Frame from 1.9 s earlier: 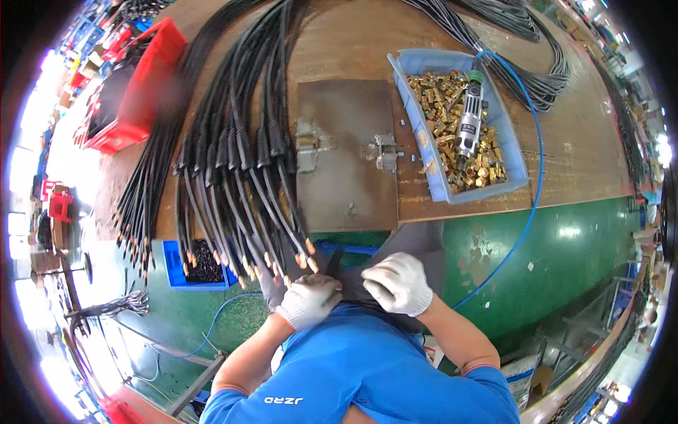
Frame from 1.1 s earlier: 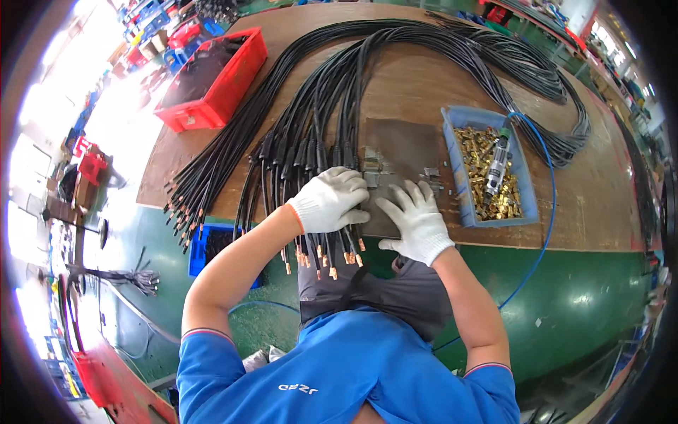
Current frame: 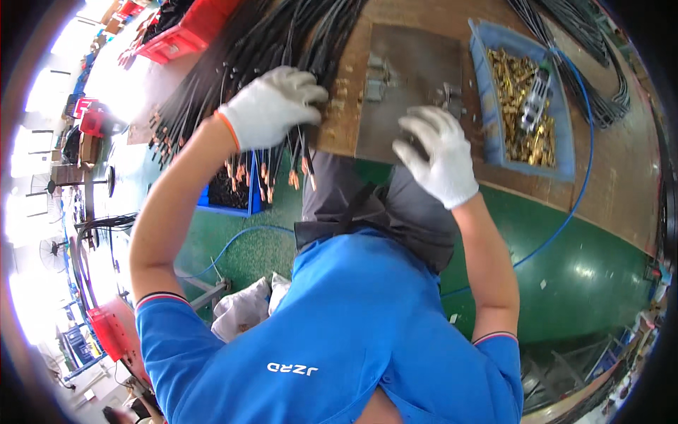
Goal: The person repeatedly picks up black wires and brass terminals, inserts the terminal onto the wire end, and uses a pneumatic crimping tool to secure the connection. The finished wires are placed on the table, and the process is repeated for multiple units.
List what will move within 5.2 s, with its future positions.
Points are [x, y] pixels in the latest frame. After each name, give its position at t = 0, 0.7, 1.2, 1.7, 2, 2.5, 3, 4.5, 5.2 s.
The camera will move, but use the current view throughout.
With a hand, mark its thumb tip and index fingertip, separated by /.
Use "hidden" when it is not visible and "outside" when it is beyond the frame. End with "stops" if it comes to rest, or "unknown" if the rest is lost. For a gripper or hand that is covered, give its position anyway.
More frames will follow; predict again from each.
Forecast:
black cable with rubber boot: [297, 90] [298, 28] [278, 35] [283, 38] [278, 40] [275, 40] [281, 39] [282, 42] [282, 46]
brass terminal: hidden hidden hidden hidden hidden hidden [413, 76] [397, 73] [377, 79]
left hand: [292, 117]/[311, 116] [335, 91]/[345, 78] [324, 83]/[335, 68] [344, 87]/[360, 77] [350, 84]/[360, 72] [354, 83]/[364, 70] [359, 80]/[377, 65] [361, 79]/[381, 61] [354, 83]/[358, 76]
right hand: [399, 145]/[406, 123] [427, 91]/[422, 78] [371, 101]/[377, 90] [415, 100]/[422, 102] [507, 69]/[508, 63] [509, 78]/[508, 69] [425, 80]/[419, 68] [409, 74]/[401, 67] [387, 82]/[387, 74]

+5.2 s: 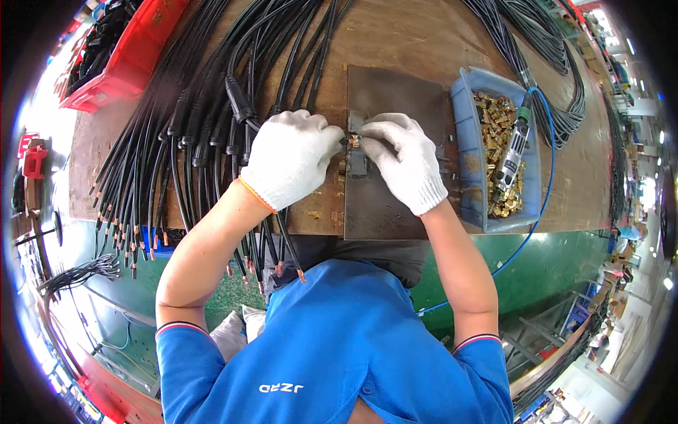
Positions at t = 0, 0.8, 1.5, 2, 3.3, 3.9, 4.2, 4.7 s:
pneumatic driver with blue hose: [513, 154] [513, 154] [536, 146] [495, 119] [411, 93] [450, 92] [563, 127] [516, 144]
brass terminal: [355, 140] [356, 140] [363, 140] [363, 141] [359, 142] [362, 140] [358, 135] [384, 147]
left hand: [330, 147]/[333, 137] [329, 148]/[337, 138] [335, 145]/[335, 139] [333, 145]/[337, 137] [331, 143]/[333, 140] [332, 143]/[337, 134] [328, 139]/[334, 128] [351, 151]/[359, 137]
right hand: [367, 144]/[366, 133] [367, 139]/[369, 132] [527, 140]/[535, 129] [517, 93]/[507, 70] [347, 107]/[365, 82] [392, 79]/[403, 61] [576, 95]/[568, 93] [514, 117]/[534, 112]

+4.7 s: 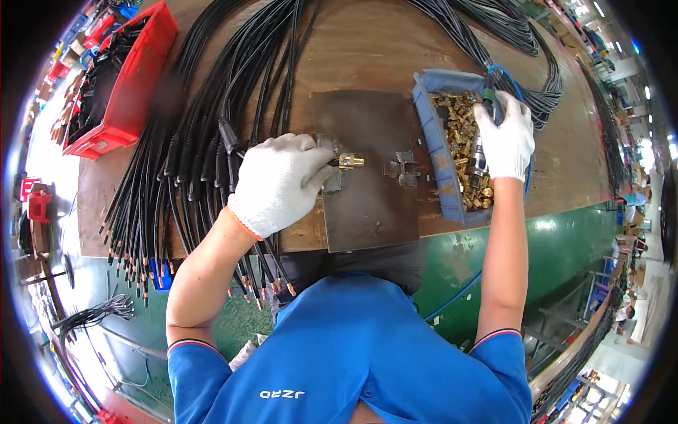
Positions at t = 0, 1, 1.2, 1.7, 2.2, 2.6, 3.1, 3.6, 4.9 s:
black cable with rubber boot: [228, 136] [253, 142] [263, 138] [350, 161] [311, 164] [316, 173] [337, 176] [353, 181] [317, 67]
brass terminal: [351, 161] [382, 127] [393, 129] [393, 164] [378, 166] [366, 174] [358, 177] [367, 180] hidden
left hand: [321, 170]/[327, 156] [256, 163]/[257, 109] [265, 152]/[271, 115] [348, 170]/[355, 152] [314, 182]/[318, 144] [323, 192]/[315, 151] [334, 198]/[333, 158] [348, 202]/[354, 162] [332, 64]/[342, 69]
right hand: [479, 106]/[499, 97] [392, 115]/[377, 119] [404, 121]/[386, 121] [402, 159]/[388, 150] [390, 173]/[377, 157] [378, 192]/[384, 167] [376, 193]/[378, 174] [383, 187]/[386, 174] [328, 58]/[314, 69]

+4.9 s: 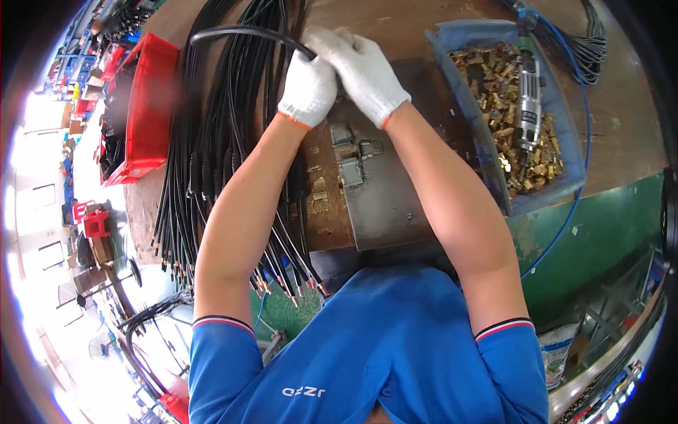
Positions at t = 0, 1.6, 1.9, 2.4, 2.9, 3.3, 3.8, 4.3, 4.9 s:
black cable with rubber boot: [308, 54] outside stops
black cable with rubber boot: hidden hidden [304, 174] [300, 168] [278, 158] [304, 189] [239, 169] stops
left hand: [329, 44]/[343, 46] [204, 124]/[257, 112] [207, 166]/[215, 154] [290, 196]/[290, 179] [321, 215]/[323, 162] [298, 196]/[293, 181] [339, 174]/[342, 159] [340, 176]/[354, 153] [338, 166]/[351, 138]
right hand: [315, 42]/[309, 55] [410, 40]/[401, 31] [305, 242]/[310, 229] [308, 222]/[317, 208] [337, 210]/[338, 177] [346, 190]/[359, 182] [485, 58]/[477, 49] [472, 59]/[474, 53] [404, 130]/[394, 116]

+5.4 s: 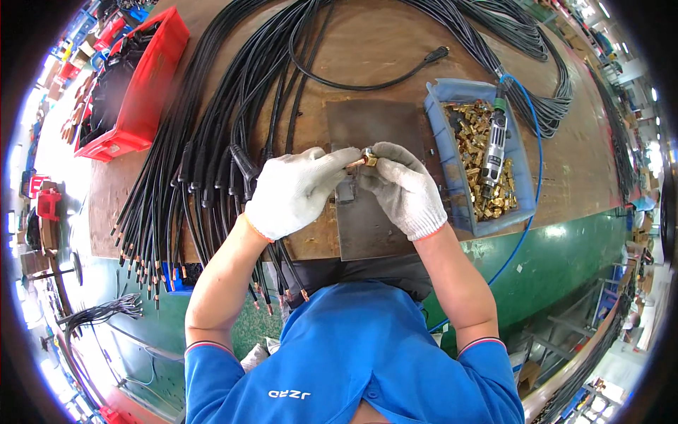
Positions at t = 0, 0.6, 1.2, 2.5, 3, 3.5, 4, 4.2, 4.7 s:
pneumatic driver with blue hose: [495, 146] [495, 146] [495, 146] [502, 137] [430, 114] [380, 110] [371, 117] [372, 116] [489, 101]
black cable with rubber boot: [244, 163] [243, 163] [234, 157] [240, 153] [238, 156] [238, 155] [239, 157] [238, 156] [232, 155]
brass terminal: [370, 159] [358, 169] [338, 169] [348, 167] [348, 169] [348, 169] [345, 172] [346, 171] [343, 167]
left hand: [338, 177]/[354, 152] [335, 182]/[338, 168] [320, 176]/[321, 165] [328, 174]/[327, 166] [327, 177]/[326, 168] [327, 176]/[327, 167] [320, 176]/[320, 174] [320, 175]/[321, 173] [320, 174]/[321, 164]
right hand: [387, 164]/[378, 148] [364, 175]/[359, 162] [349, 170]/[345, 158] [494, 140]/[514, 119] [431, 83]/[429, 67] [341, 136]/[341, 102] [323, 146]/[324, 127] [321, 145]/[324, 126] [500, 70]/[488, 58]

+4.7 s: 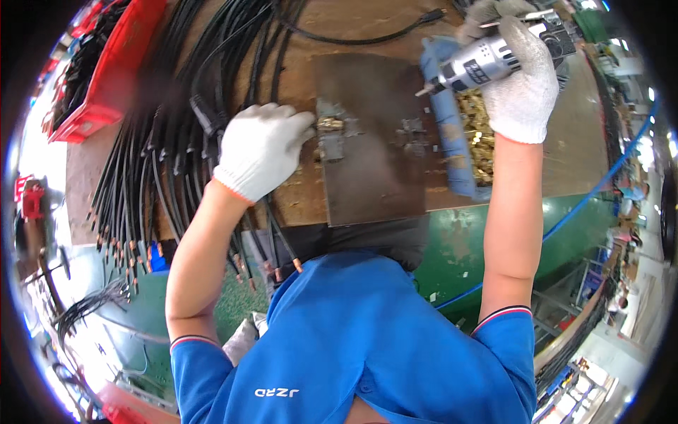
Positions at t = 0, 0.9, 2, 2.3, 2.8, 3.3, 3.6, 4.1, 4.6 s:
pneumatic driver with blue hose: [498, 58] [496, 110] stops
black cable with rubber boot: [207, 114] [224, 114] [276, 110] [304, 127] [333, 140] [344, 141] [345, 141] [331, 92] [323, 50]
brass terminal: [331, 124] [355, 118] [395, 94] [363, 128] [358, 141] [364, 140] [360, 140] [348, 99] [337, 65]
left hand: [305, 132]/[306, 121] [336, 135]/[338, 117] [275, 127]/[280, 91] [311, 151]/[300, 111] [332, 161]/[338, 117] [328, 159]/[336, 122] [325, 157]/[338, 123] [321, 107]/[356, 45] outside/[343, 10]
right hand: [512, 27]/[498, 14] [367, 120]/[358, 112] [416, 91]/[398, 83] [382, 141]/[380, 119] [373, 151]/[376, 135] [379, 148]/[378, 133] [374, 150]/[373, 136] [341, 80]/[340, 77] [380, 24]/[362, 23]

